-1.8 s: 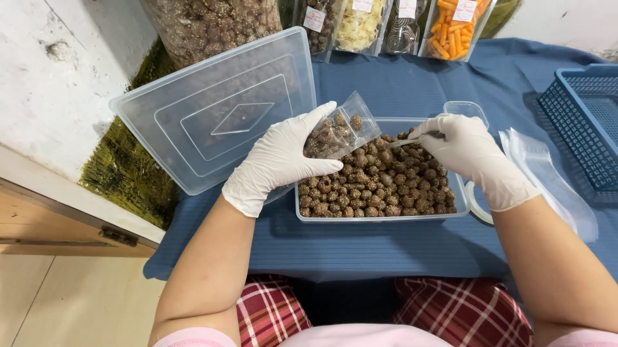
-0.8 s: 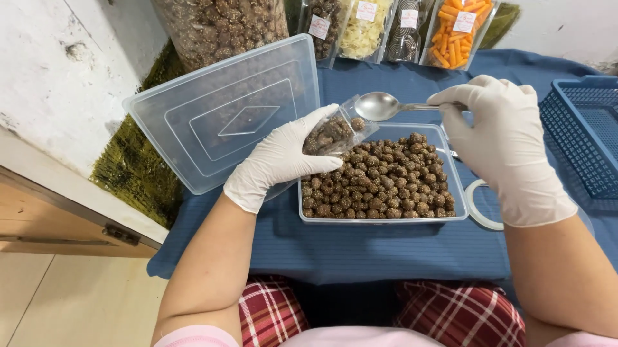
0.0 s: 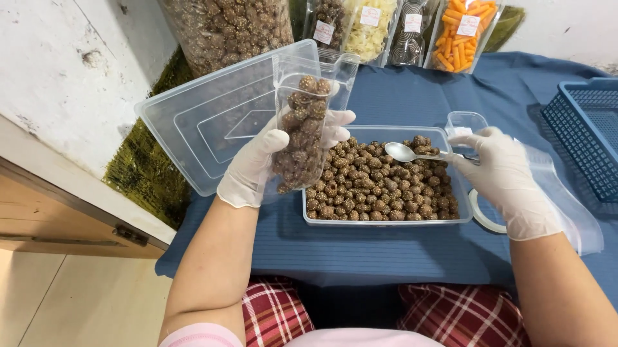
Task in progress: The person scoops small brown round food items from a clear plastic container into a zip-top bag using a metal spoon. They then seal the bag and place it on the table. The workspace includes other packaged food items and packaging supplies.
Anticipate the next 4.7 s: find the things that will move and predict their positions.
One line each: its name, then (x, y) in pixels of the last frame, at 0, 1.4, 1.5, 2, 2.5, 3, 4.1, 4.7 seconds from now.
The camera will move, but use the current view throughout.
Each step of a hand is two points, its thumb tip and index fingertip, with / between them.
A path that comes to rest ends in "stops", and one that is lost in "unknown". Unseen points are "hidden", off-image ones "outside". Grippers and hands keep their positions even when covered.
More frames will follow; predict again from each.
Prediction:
clear zip-top bag of brown snack balls: (305, 125) (417, 99) (424, 94) (420, 101) (393, 117) (379, 115) (387, 118) (380, 116)
metal spoon: (421, 156) (434, 156) stops
left hand: (285, 134)/(331, 96) (359, 140)/(363, 137) (361, 136)/(366, 133) (356, 131)/(353, 98) (356, 122)/(362, 116) (349, 115)/(353, 102) (388, 142)/(378, 108) (347, 116)/(350, 113)
right hand: (443, 159)/(448, 146) (495, 59)/(488, 54) (510, 44)/(508, 40) (506, 49)/(500, 37) (459, 76)/(454, 67) (393, 125)/(394, 118) (360, 148)/(374, 129) (408, 121)/(403, 106)

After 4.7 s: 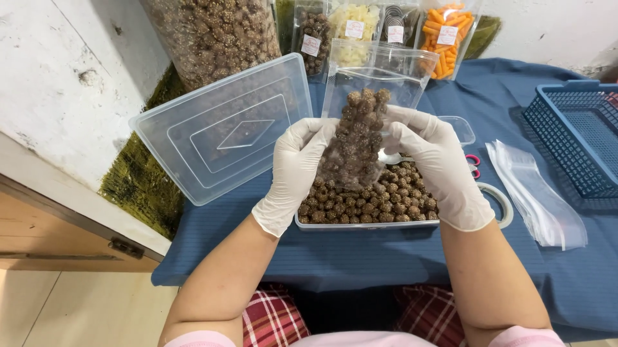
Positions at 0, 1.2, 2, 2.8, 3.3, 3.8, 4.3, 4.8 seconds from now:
clear zip-top bag of brown snack balls: (363, 123) (360, 133) (350, 132) (377, 164) (361, 151) (352, 169) (353, 162) (350, 164)
left hand: (332, 124)/(335, 121) (361, 140)/(356, 107) (312, 115)/(319, 103) (330, 130)/(332, 113) (318, 187)/(370, 150) (355, 195)/(378, 151) (354, 183)/(357, 137) (345, 178)/(349, 142)
right hand: (390, 127)/(386, 114) (367, 147)/(372, 133) (363, 179)/(360, 161) (402, 120)/(395, 120) (402, 95)/(390, 97) (386, 113)/(383, 98) (419, 151)/(406, 156) (411, 165)/(392, 161)

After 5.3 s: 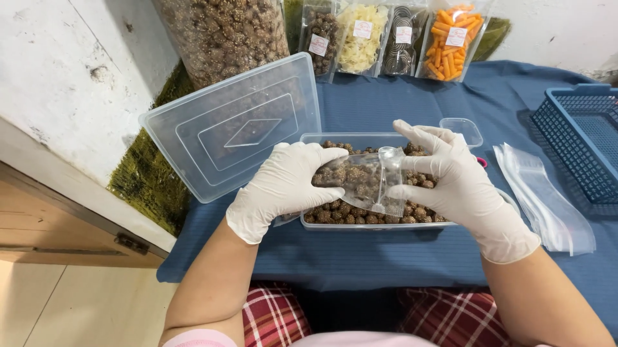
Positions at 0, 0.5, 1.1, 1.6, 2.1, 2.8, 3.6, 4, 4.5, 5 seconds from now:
clear zip-top bag of brown snack balls: (353, 178) (359, 175) (359, 169) (363, 165) (367, 166) (332, 148) (330, 149) (330, 153) (328, 149) (329, 148)
metal spoon: (394, 155) (394, 155) (394, 155) (394, 155) (407, 157) (415, 158) (410, 154) (418, 138) (381, 132) (397, 130)
left hand: (341, 193)/(346, 153) (356, 200)/(353, 142) (355, 191)/(358, 134) (352, 180)/(358, 137) (356, 184)/(369, 138) (326, 163)/(330, 121) (324, 164)/(325, 125) stops
right hand: (390, 197)/(385, 168) (400, 170)/(382, 165) (381, 191)/(381, 159) (392, 178)/(391, 148) (385, 181)/(378, 150) (439, 162)/(439, 161) (424, 151)/(420, 152) (451, 135)/(444, 139) (420, 118)/(407, 128) (439, 123)/(430, 126)

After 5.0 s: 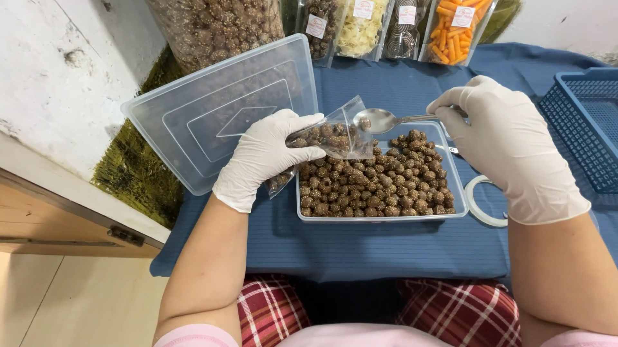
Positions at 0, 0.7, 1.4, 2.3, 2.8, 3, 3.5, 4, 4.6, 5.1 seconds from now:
clear zip-top bag of brown snack balls: (327, 137) (324, 134) (306, 129) (350, 130) (345, 117) (359, 96) (366, 99) (366, 101) (367, 107) (376, 112)
metal spoon: (402, 120) (433, 122) (410, 148) stops
left hand: (323, 153)/(325, 116) (320, 150)/(320, 112) (288, 134)/(339, 102) (328, 122)/(331, 130) (303, 102)/(309, 111) (321, 107)/(317, 83) (349, 144)/(341, 101) (360, 144)/(351, 109) (363, 145)/(354, 119) (368, 142)/(363, 98)
right hand: (446, 110)/(435, 113) (473, 115)/(464, 120) (452, 125)/(447, 111) (403, 89)/(398, 93) (382, 124)/(377, 116) (395, 111)/(391, 102) (404, 96)/(398, 90) (351, 154)/(357, 112) (359, 136)/(354, 118) (395, 122)/(396, 109)

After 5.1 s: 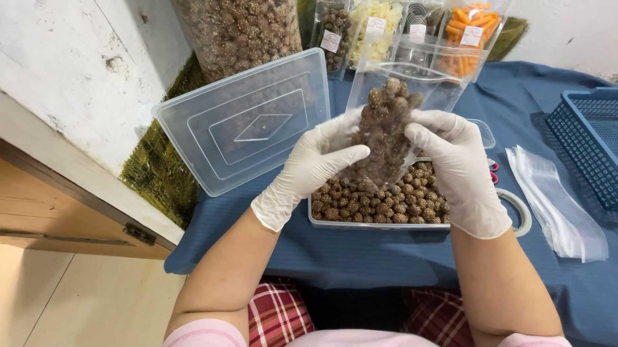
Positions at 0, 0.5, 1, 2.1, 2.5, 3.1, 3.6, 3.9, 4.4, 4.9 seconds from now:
clear zip-top bag of brown snack balls: (388, 120) (354, 161) (359, 173) (368, 186) (389, 296) (399, 328) (412, 288) (408, 271) (391, 246) (379, 225)
left hand: (380, 148)/(377, 107) (346, 123)/(346, 115) (343, 135)/(349, 135) (353, 171)/(358, 170) (372, 315)/(363, 295) (392, 297)/(397, 294) (402, 256)/(406, 264) (400, 246)/(406, 251) (380, 213)/(382, 218) (367, 183)/(369, 182)
right hand: (406, 130)/(407, 118) (402, 122)/(402, 113) (418, 140)/(411, 138) (393, 169)/(387, 172) (424, 289)/(412, 279) (408, 293)/(413, 295) (437, 251)/(420, 254) (434, 242)/(428, 246) (426, 219)/(425, 224) (422, 194)/(425, 191)

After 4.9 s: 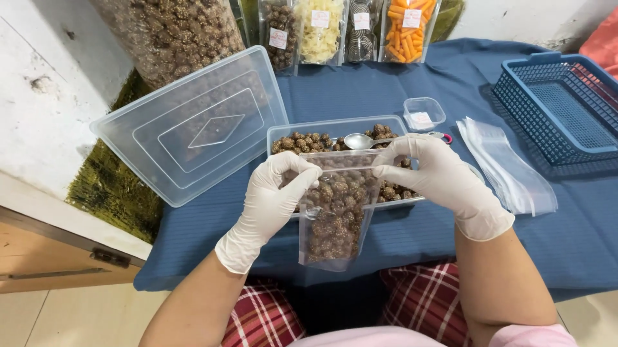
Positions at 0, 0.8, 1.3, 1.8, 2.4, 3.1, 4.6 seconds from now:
clear zip-top bag of brown snack balls: (335, 210) (335, 198) (352, 280) (349, 285) (340, 257) (328, 278) (312, 237)
left hand: (318, 171)/(319, 170) (306, 175)/(310, 167) (327, 265)/(332, 262) (346, 272)/(341, 271) (328, 234)/(335, 235) (319, 245)/(319, 254) (292, 216)/(294, 207)
right hand: (371, 174)/(373, 171) (368, 166)/(368, 164) (417, 266)/(410, 213) (355, 265)/(359, 262) (353, 238)/(349, 230) (332, 241)/(339, 240) (355, 202)/(352, 205)

